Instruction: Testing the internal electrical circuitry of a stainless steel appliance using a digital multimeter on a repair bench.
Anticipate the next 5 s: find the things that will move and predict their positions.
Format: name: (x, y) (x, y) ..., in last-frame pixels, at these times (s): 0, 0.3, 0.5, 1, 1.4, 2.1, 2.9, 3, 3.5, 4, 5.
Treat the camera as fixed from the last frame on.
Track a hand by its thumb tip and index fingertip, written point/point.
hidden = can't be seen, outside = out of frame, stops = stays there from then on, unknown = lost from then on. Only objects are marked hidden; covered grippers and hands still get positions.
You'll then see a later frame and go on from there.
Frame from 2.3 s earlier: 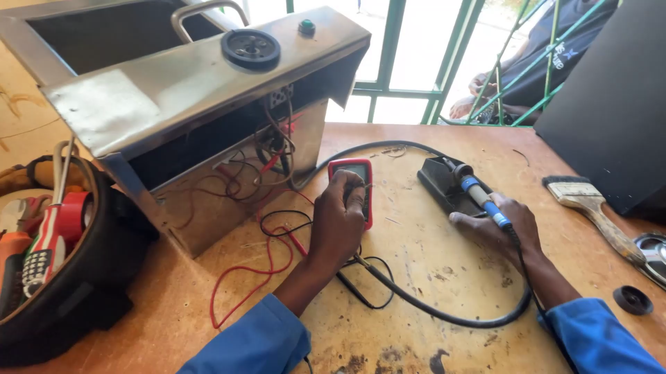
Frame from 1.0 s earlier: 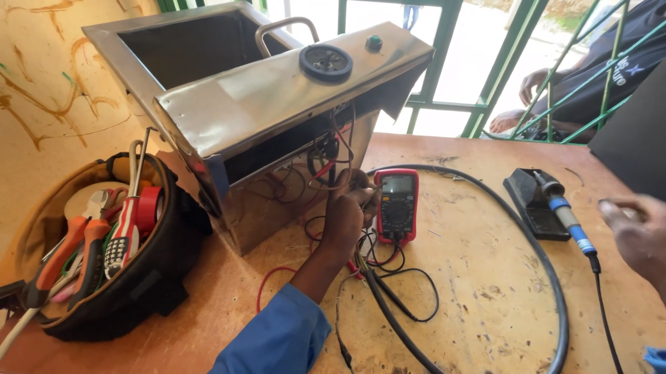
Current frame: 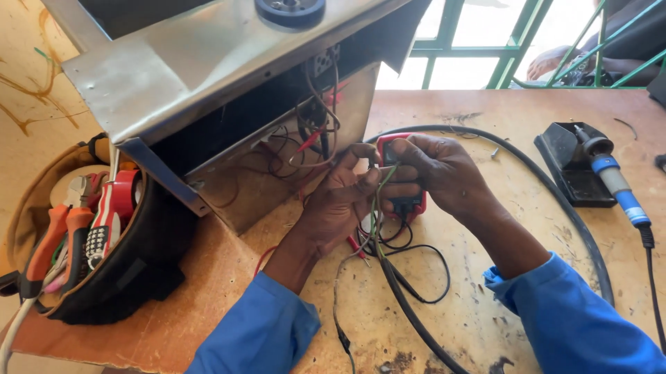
thick black power cable: (408, 312) (418, 313) (417, 308) (421, 300) (455, 285) (428, 295) (430, 291) (426, 291) (427, 290) (432, 295) (437, 290)
thin wire strand: (377, 170) (368, 161) (368, 158) (372, 177) (366, 201) (386, 194) (393, 180) (388, 178) (374, 187) (380, 178) (363, 196)
left hand: (382, 170)/(379, 157) (366, 164)/(362, 153) (364, 161)/(362, 151) (373, 163)/(363, 142) (368, 169)/(367, 167) (392, 183)/(396, 179) (401, 184)/(392, 166) (391, 180)/(384, 164) (392, 183)/(398, 164) (384, 182)/(379, 164) (380, 189)/(385, 171)
right hand: (377, 138)/(384, 168) (404, 144)/(406, 181) (380, 176)/(392, 208) (384, 195)/(386, 206) (443, 147)/(435, 157) (395, 166)/(391, 190) (415, 139)/(406, 154) (411, 134)/(407, 155) (420, 141)/(433, 163) (427, 142)/(444, 162) (436, 174)/(445, 188)

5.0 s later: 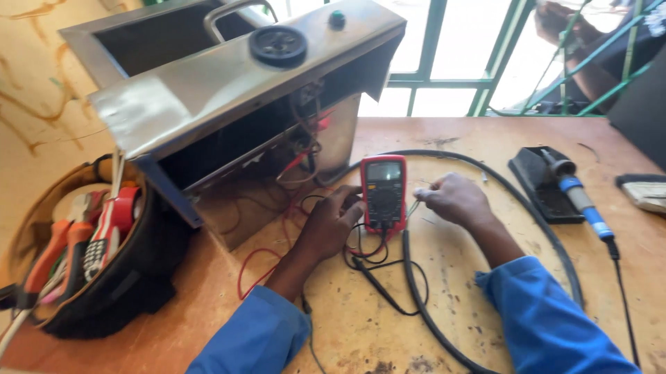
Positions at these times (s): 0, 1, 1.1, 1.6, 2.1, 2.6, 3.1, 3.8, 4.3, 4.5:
thin wire strand: (349, 213) (352, 214) (358, 218) (346, 223) (334, 228) (323, 232) (334, 227) (361, 212) (374, 195) (375, 196)
left hand: (363, 206)/(369, 191) (372, 204)/(364, 175) (379, 206)/(372, 177) (445, 266)/(450, 258) (382, 253)/(384, 255) (314, 245)/(325, 239) (324, 233)/(336, 230) (346, 210)/(343, 203) (364, 197)/(373, 194) (355, 213)/(369, 194)
right hand: (416, 194)/(425, 206) (457, 173)/(461, 180) (459, 166)/(461, 173) (609, 189)/(620, 203) unknown

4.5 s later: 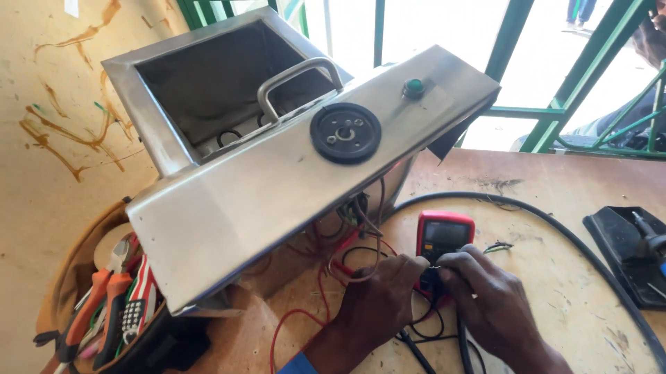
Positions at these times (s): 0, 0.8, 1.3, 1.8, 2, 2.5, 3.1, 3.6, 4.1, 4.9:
thin wire strand: (434, 267) (431, 264) (432, 268) (429, 267) (431, 269) (422, 270) (410, 261) (415, 256) (430, 269) (428, 286)
left hand: (408, 282)/(426, 265) (420, 259)/(420, 261) (428, 267)/(422, 267) (422, 262)/(414, 264) (425, 264)/(418, 268) (415, 256)/(408, 259) (390, 244)/(390, 257) (371, 238)/(378, 246) (401, 247)/(400, 256) (422, 269)/(412, 281)
right hand: (444, 274)/(438, 267) (446, 268)/(436, 261) (438, 272)/(432, 263) (439, 273)/(431, 264) (439, 273)/(430, 264) (432, 278)/(423, 272) (435, 282)/(421, 270) (456, 269)/(444, 270) (449, 279)/(440, 286) (436, 297)/(429, 303)

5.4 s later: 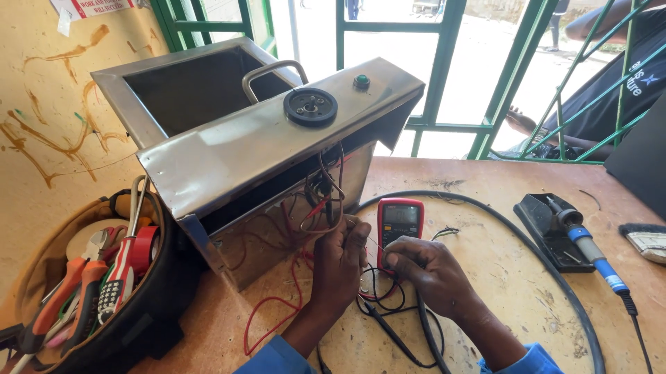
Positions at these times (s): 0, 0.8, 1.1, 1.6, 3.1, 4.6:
thin wire strand: (377, 246) (368, 242) (367, 263) (360, 269) (375, 233) (378, 233)
left hand: (364, 223)/(366, 236) (347, 213)/(351, 219) (346, 210)/(348, 228) (340, 209)/(342, 236) (376, 249)/(360, 203) (386, 255)/(366, 206)
right hand: (386, 257)/(382, 267) (389, 254)/(392, 274) (375, 287)/(387, 303) (370, 295)/(372, 290) (385, 250)/(377, 257) (389, 249)/(384, 261)

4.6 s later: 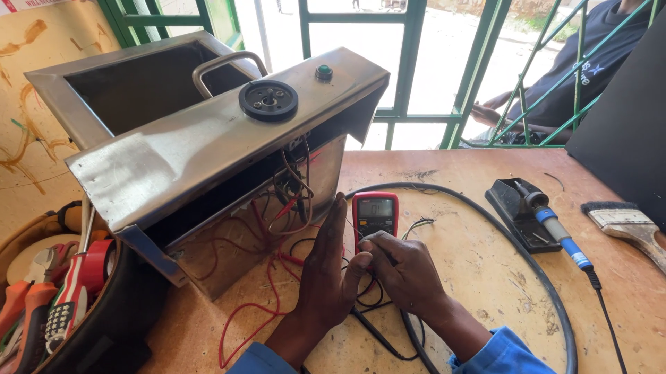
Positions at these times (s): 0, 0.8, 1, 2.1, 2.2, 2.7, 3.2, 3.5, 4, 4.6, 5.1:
thin wire strand: (355, 230) (360, 226) (356, 225) (353, 239) (354, 239) (358, 235) (351, 233) (348, 228) (351, 230) (376, 217) (381, 216)
left hand: (364, 251)/(341, 202) (357, 248)/(326, 198) (359, 248)/(331, 201) (367, 253)/(350, 208) (366, 252)/(345, 206) (363, 247)/(328, 200) (361, 247)/(339, 205) (355, 234)/(362, 235) (354, 235)/(361, 238) (357, 240)/(342, 206) (396, 283)/(333, 203)
right hand: (367, 245)/(363, 258) (372, 241)/(369, 255) (371, 242)/(368, 254) (363, 254)/(359, 266) (362, 254)/(360, 267) (362, 248)/(364, 261) (361, 248)/(362, 261) (360, 255)/(365, 273) (356, 261)/(361, 267) (390, 220)/(381, 223) (387, 226)/(386, 233)

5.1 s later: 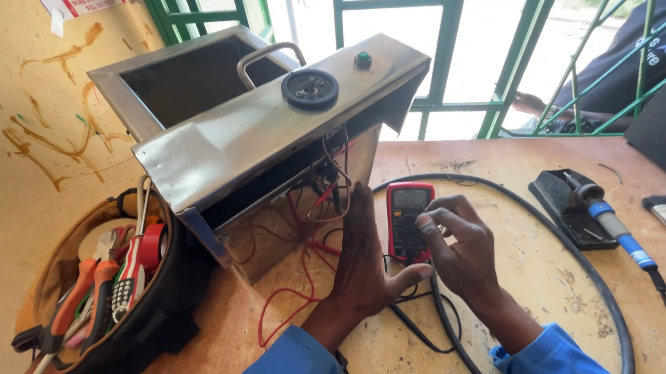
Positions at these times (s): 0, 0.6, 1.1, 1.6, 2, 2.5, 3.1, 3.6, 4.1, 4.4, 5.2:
thin wire strand: (416, 208) (405, 193) (406, 204) (398, 225) (387, 226) (390, 241) (400, 212) (411, 191) (366, 258) (363, 247) (381, 219)
left hand: (432, 275)/(368, 193) (434, 277)/(367, 194) (429, 267)/(364, 194) (412, 250)/(379, 196) (389, 225)/(396, 230) (376, 220)/(385, 234) (385, 230)/(390, 229) (355, 228)/(364, 230) (347, 224)/(354, 225) (350, 228)/(358, 229) (361, 234)/(366, 231)
right hand: (423, 218)/(421, 225) (415, 224)/(409, 226) (413, 226)/(410, 228) (398, 233)/(397, 239) (384, 245)/(390, 250) (397, 224)/(397, 236) (414, 179)/(410, 189) (435, 177)/(423, 189) (378, 279)/(374, 274) (376, 272)/(375, 268) (397, 204)/(395, 203)

